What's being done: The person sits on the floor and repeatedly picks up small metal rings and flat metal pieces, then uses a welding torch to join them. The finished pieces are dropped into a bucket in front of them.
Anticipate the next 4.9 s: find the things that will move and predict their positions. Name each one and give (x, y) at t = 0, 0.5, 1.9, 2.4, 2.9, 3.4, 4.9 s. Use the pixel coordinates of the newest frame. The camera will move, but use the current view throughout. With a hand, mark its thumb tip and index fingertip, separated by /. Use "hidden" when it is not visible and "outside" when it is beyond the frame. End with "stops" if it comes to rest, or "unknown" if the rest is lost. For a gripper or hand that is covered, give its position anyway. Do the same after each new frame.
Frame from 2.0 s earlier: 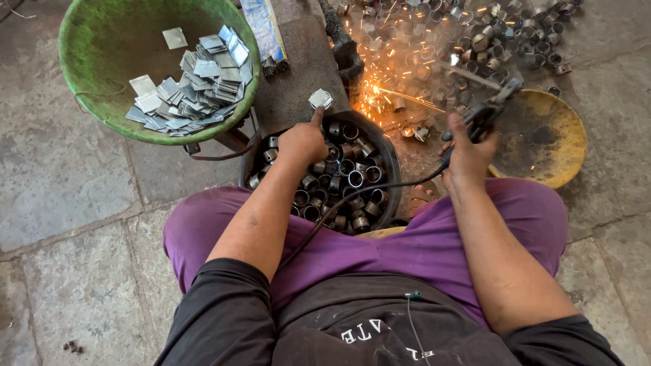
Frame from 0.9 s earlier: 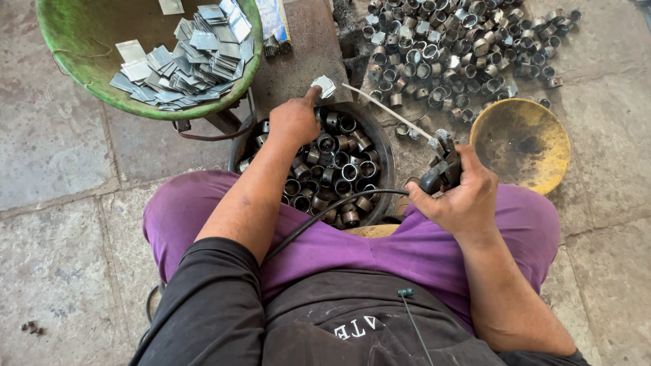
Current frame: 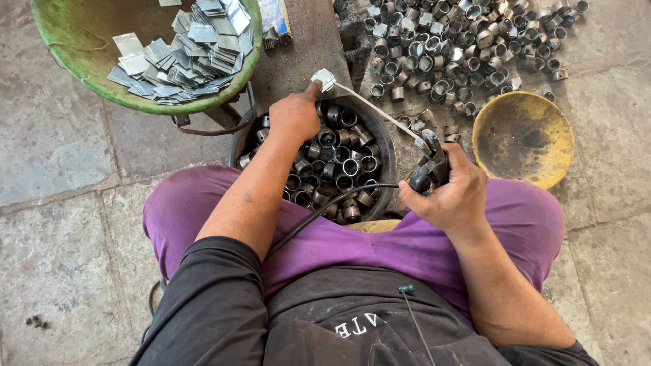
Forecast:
welding electrode holder with rod: (431, 166) (431, 163) (406, 168) (504, 137) (484, 137) (492, 137) (515, 142)
metal ring with square plate: (323, 80) hidden hidden (328, 79) (326, 85) (326, 65) hidden
left hand: (304, 117)/(317, 82) (310, 114)/(310, 107) (295, 72)/(280, 31) (288, 65)/(282, 33) (320, 109)/(330, 51) (334, 76)/(319, 20) (334, 103)/(339, 91)
right hand: (405, 180)/(430, 150) (404, 179)/(432, 157) (379, 183)/(407, 153) (470, 139)/(499, 124) (503, 114)/(489, 122) (512, 113)/(497, 120) (537, 124)/(521, 130)

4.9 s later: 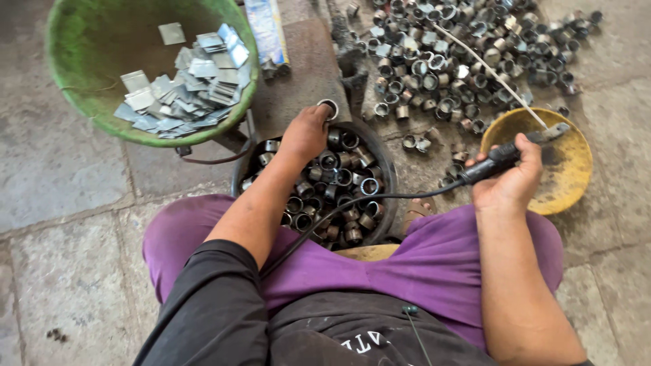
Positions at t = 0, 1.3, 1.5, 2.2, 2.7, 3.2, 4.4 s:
welding electrode holder with rod: (505, 156) (467, 155) (468, 152) (446, 166) (432, 180) (424, 184) (416, 183)
metal ring: (327, 110) (312, 117) stops
square metal plate: hidden hidden (252, 72) (319, 109) stops
left hand: (328, 123)/(332, 112) (209, 91)/(196, 66) (254, 92)/(245, 67) (320, 123)/(309, 95) (320, 125)/(308, 94) (319, 124)/(314, 117) (319, 123)/(313, 117)
right hand: (525, 138)/(510, 143) (467, 145)/(473, 138) (464, 149)/(475, 138) (413, 177)/(450, 149) (401, 197)/(437, 155) (396, 204)/(434, 156) (389, 206)/(423, 159)

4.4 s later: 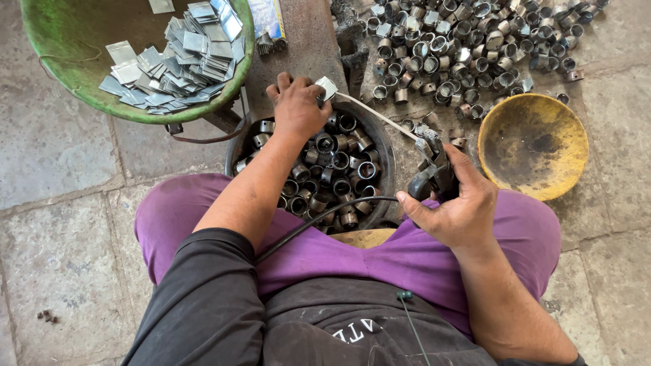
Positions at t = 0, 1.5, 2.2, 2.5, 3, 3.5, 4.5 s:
welding electrode holder with rod: (433, 171) (421, 177) (415, 177) (441, 178) (500, 161) (520, 157) (532, 157)
metal ring: (322, 97) (326, 96) (328, 98) (329, 99) (331, 100) (338, 109) hidden
square metal plate: (325, 88) (331, 89) (331, 89) (331, 89) (335, 94) (340, 104) hidden
left hand: (327, 104)/(322, 97) (293, 65)/(289, 50) (289, 56)/(283, 42) (289, 55)/(282, 37) (337, 110)/(338, 68) (343, 123)/(340, 86) (383, 194)/(381, 178)
right hand: (402, 194)/(442, 146) (390, 200)/(426, 153) (384, 199)/(417, 154) (406, 192)/(450, 144) (532, 134)/(509, 136) (555, 133)/(535, 136) (569, 135)/(552, 140)

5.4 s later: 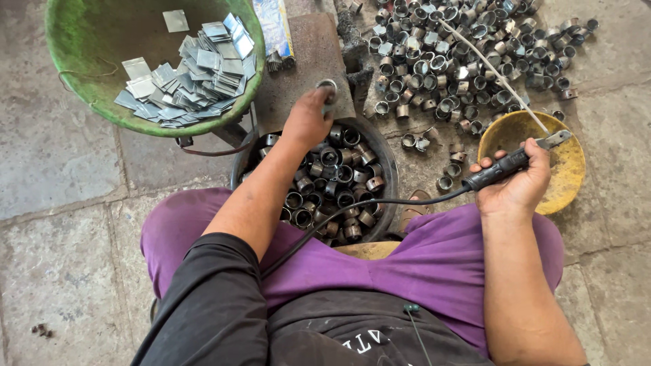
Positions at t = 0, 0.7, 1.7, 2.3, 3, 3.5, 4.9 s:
welding electrode holder with rod: (509, 165) (509, 168) (494, 164) (478, 159) (468, 166) (454, 172) (437, 169)
metal ring: (327, 90) (330, 107) stops
square metal plate: hidden hidden (281, 69) (329, 101) stops
left hand: (329, 114)/(330, 93) (229, 73)/(225, 57) (281, 86)/(266, 63) (328, 116)/(319, 89) (326, 115)/(324, 108) stops
right hand: (535, 142)/(525, 145) (532, 146)/(525, 148) (499, 151)/(507, 143) (444, 171)/(480, 142) (431, 187)/(478, 146) (420, 192)/(460, 144) (408, 194)/(448, 146)

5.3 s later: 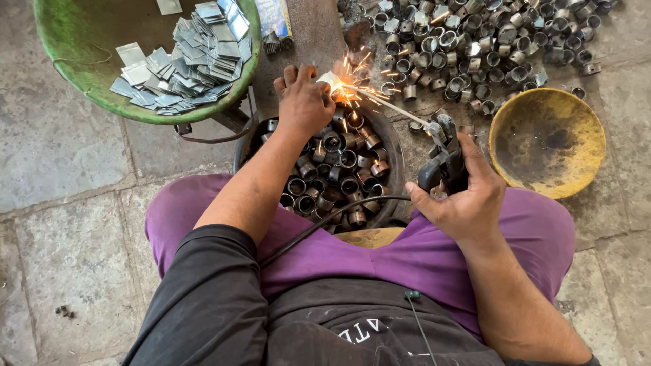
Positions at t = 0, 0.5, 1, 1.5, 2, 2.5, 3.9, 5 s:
welding electrode holder with rod: (444, 159) (443, 158) (458, 155) (428, 166) (424, 165) (457, 161) (561, 155) (540, 156)
left hand: (329, 103)/(325, 96) (326, 103)/(325, 86) (330, 102)/(326, 92) (291, 60)/(289, 44) (284, 53)/(284, 36) (287, 56)/(279, 26) (388, 165)/(382, 156) (332, 87)/(327, 75)
right hand: (412, 184)/(456, 132) (410, 183)/(448, 135) (421, 175)/(470, 126) (399, 190)/(440, 137) (394, 189)/(432, 139) (421, 171)/(466, 129) (617, 139)/(577, 137) (583, 135)/(560, 134)

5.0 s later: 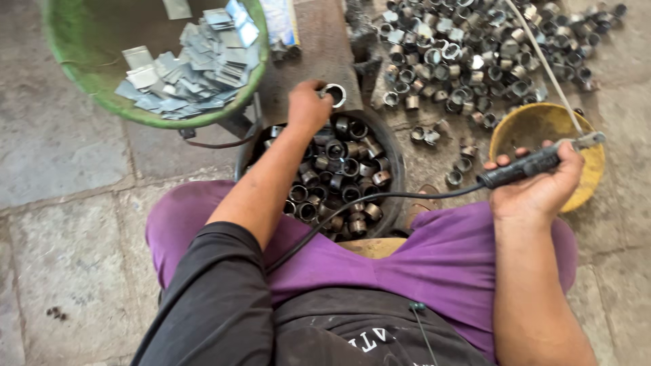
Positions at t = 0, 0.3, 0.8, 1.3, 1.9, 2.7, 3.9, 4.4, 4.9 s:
welding electrode holder with rod: (529, 165) (525, 166) (527, 165) (521, 163) (518, 163) (488, 155) (434, 174) stops
square metal plate: hidden hidden hidden hidden (236, 47) (331, 90) (327, 94) (329, 95) hidden
left hand: (329, 94)/(324, 82) (324, 82)/(317, 74) (215, 74)/(199, 49) (209, 75)/(201, 57) (236, 62)/(224, 50) (327, 104)/(321, 89) (322, 108)/(320, 102) (323, 111)/(320, 103) (320, 114)/(316, 96)
right hand: (569, 146)/(548, 144) (565, 144)/(545, 147) (560, 144)/(543, 146) (555, 143)/(539, 145) (547, 144)/(533, 142) (457, 162)/(495, 135) (405, 199)/(447, 150) (402, 198)/(443, 149) (401, 195)/(437, 148)

